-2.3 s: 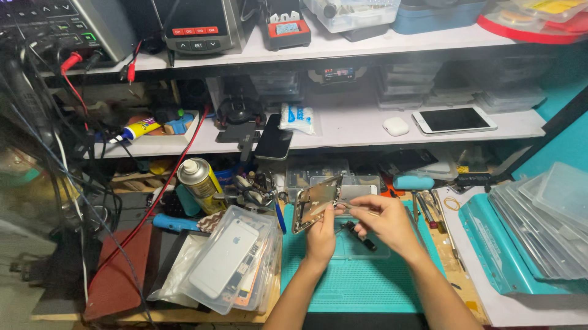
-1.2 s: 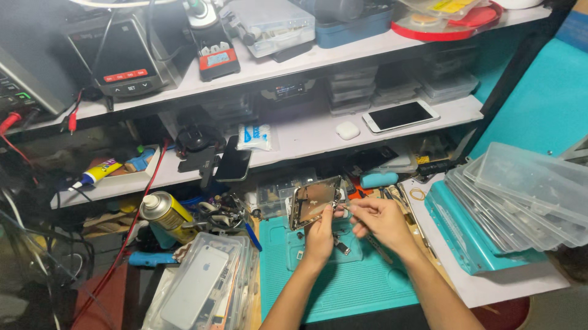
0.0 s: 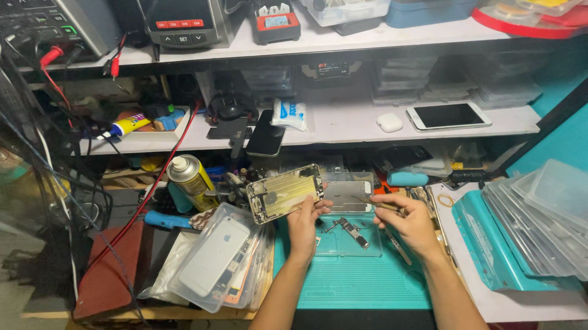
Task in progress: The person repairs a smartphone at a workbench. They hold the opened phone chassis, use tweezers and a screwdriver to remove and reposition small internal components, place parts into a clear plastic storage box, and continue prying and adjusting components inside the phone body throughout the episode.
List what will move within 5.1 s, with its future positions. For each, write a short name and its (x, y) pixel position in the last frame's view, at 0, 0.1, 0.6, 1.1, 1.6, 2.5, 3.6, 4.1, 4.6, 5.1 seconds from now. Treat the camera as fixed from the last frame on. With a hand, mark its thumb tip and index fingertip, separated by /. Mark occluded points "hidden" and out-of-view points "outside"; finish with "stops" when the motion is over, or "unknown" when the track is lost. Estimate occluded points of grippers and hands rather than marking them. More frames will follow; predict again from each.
opened phone chassis: (285, 193) (285, 192) (286, 193) (291, 197) (293, 196) (295, 198) (312, 207) stops
small precision screwdriver: (384, 205) (385, 203) (349, 211) (368, 209) (362, 211) (362, 212) (360, 212) stops
left hand: (309, 195)/(321, 186) (308, 196)/(320, 185) (310, 198)/(323, 187) (316, 197)/(327, 184) (318, 199)/(330, 187) (320, 200)/(332, 188) (327, 206)/(340, 208) stops
right hand: (378, 210)/(373, 199) (378, 207)/(372, 197) (352, 208)/(350, 211) (369, 212)/(367, 205) (354, 212)/(353, 204) (354, 212)/(352, 204) (355, 212)/(350, 207) (356, 208)/(349, 210) (358, 204)/(353, 221) (357, 207)/(349, 206)

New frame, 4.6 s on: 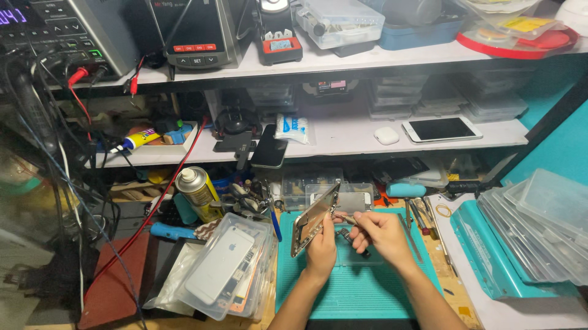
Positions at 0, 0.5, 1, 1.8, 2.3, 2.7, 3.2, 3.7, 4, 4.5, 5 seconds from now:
opened phone chassis: (315, 216) (316, 217) (315, 217) (302, 224) (286, 218) (293, 204) (302, 209) (303, 214) (325, 206) (339, 186) (327, 186)
small precision screwdriver: (357, 221) (358, 221) (356, 221) (339, 221) (355, 221) (388, 217) (362, 221) (390, 202) (396, 229) hidden hidden
left hand: (329, 215)/(341, 213) (329, 215)/(343, 216) (329, 215)/(342, 217) (310, 219)/(320, 215) (301, 215)/(312, 210) (317, 211)/(330, 209) (324, 220)/(336, 209) (325, 217)/(340, 215) (336, 213)/(346, 212) (338, 211)/(341, 214) (328, 205)/(338, 209)
right hand: (358, 214)/(354, 231) (358, 218)/(350, 216) (357, 217)/(350, 220) (334, 224)/(330, 220) (353, 224)/(351, 219) (382, 221)/(379, 213) (362, 219)/(362, 221) (388, 205)/(393, 211) (391, 235)/(402, 235) (390, 251)/(398, 244) (393, 244)/(402, 244)

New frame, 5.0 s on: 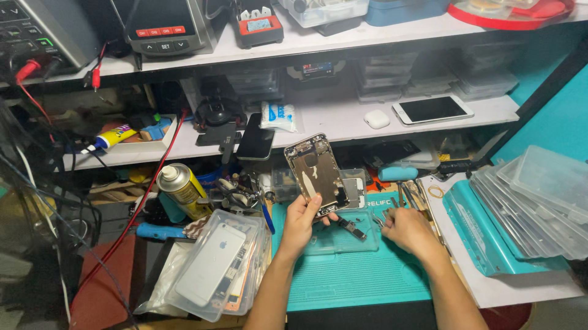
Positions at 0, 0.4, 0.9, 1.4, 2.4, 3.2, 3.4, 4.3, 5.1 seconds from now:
opened phone chassis: (316, 176) (322, 178) (320, 176) (324, 183) (326, 184) (323, 182) (321, 182) (324, 182) (300, 181)
curved metal tweezers: (384, 225) (394, 225) (377, 209) (358, 210) (369, 204) (359, 211) (357, 210) (359, 213) (377, 200)
right hand: (385, 229)/(394, 228) (389, 223)/(399, 222) (373, 214)/(369, 200) (360, 216)/(355, 204) (371, 210)/(369, 200) (359, 215)/(358, 208) (359, 215)/(358, 208) (357, 216)/(355, 209) (372, 205)/(373, 197)

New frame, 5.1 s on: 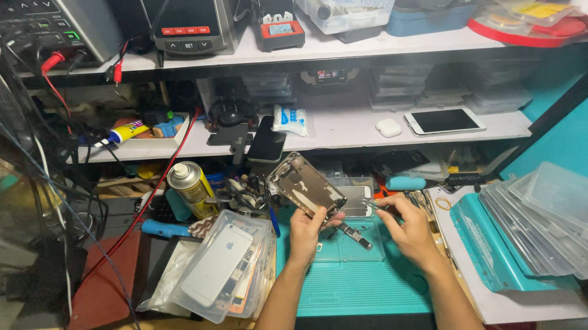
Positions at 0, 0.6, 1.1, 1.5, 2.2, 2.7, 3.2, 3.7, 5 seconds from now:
opened phone chassis: (307, 186) (313, 202) (299, 220) (299, 231) (301, 235) stops
curved metal tweezers: (386, 209) (361, 216) (354, 222) (348, 226) (343, 226) (339, 226) (337, 226) (331, 224) (329, 221)
left hand: (323, 208)/(329, 205) (330, 214)/(338, 218) (325, 214)/(334, 203) (323, 215)/(297, 190) (321, 217)/(295, 191) (319, 220)/(306, 195) (322, 219)/(302, 192) (321, 218)/(305, 192) (323, 220)/(323, 204)
right hand: (378, 213)/(379, 206) (347, 216)/(346, 216) (351, 222)/(348, 206) (344, 228)/(341, 213) (340, 229)/(339, 218) (335, 227)/(335, 218) (335, 229)/(333, 218) (333, 231)/(331, 217) (333, 235)/(335, 217)

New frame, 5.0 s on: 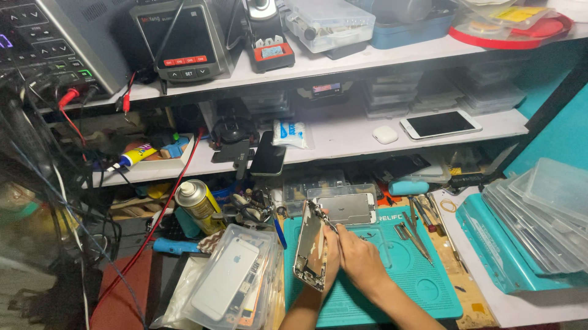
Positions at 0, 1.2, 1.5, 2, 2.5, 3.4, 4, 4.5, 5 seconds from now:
opened phone chassis: (311, 245) (303, 238) (295, 226) (275, 212) (343, 205) (392, 196) (393, 200) (382, 202) (348, 214)
curved metal tweezers: (334, 230) (370, 222) (396, 230) (350, 253) (386, 216) (419, 211) (420, 212) (414, 209) (385, 213)
small black flex cable component: hidden (323, 211) (317, 212) (323, 249) (324, 246) (325, 242) (349, 246) (342, 255) (342, 255)
left hand: (327, 229)/(326, 214) (324, 224)/(325, 210) (310, 220)/(316, 211) (296, 234)/(296, 231) (337, 231)/(341, 224) (325, 253)/(320, 241) (353, 245)/(354, 238) (340, 232)/(337, 221) (340, 225)/(338, 211)
right hand: (339, 244)/(339, 226) (368, 226)/(363, 230) (398, 233)/(396, 242) (350, 253)/(355, 257) (368, 219)/(368, 214) (406, 208)/(403, 211) (407, 212)/(403, 211) (402, 209)/(402, 210) (373, 214)/(371, 212)

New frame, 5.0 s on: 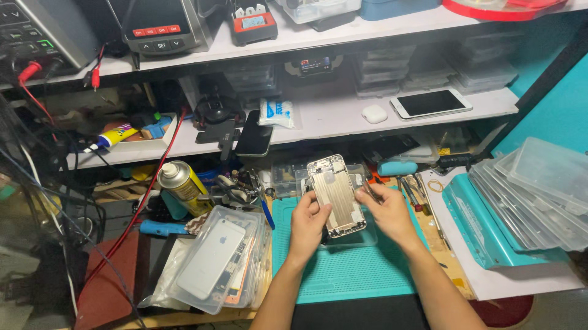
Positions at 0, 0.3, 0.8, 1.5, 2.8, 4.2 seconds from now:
opened phone chassis: (335, 195) (322, 186) (321, 189) (372, 187) (329, 227) (336, 233)
curved metal tweezers: (372, 193) (396, 207) hidden hidden hidden hidden
white phone screen assembly: (344, 187) (344, 187) (344, 187) (344, 187) (344, 187) (344, 202)
left hand: (328, 205)/(325, 192) (318, 197)/(313, 186) (317, 199)/(313, 188) (365, 196)/(365, 187) (310, 223)/(305, 208) (322, 214)/(325, 208)
right hand: (361, 194)/(358, 193) (385, 207)/(391, 206) (371, 201)/(368, 205) (402, 192)/(384, 194) (354, 244)/(343, 222) (349, 223)/(361, 212)

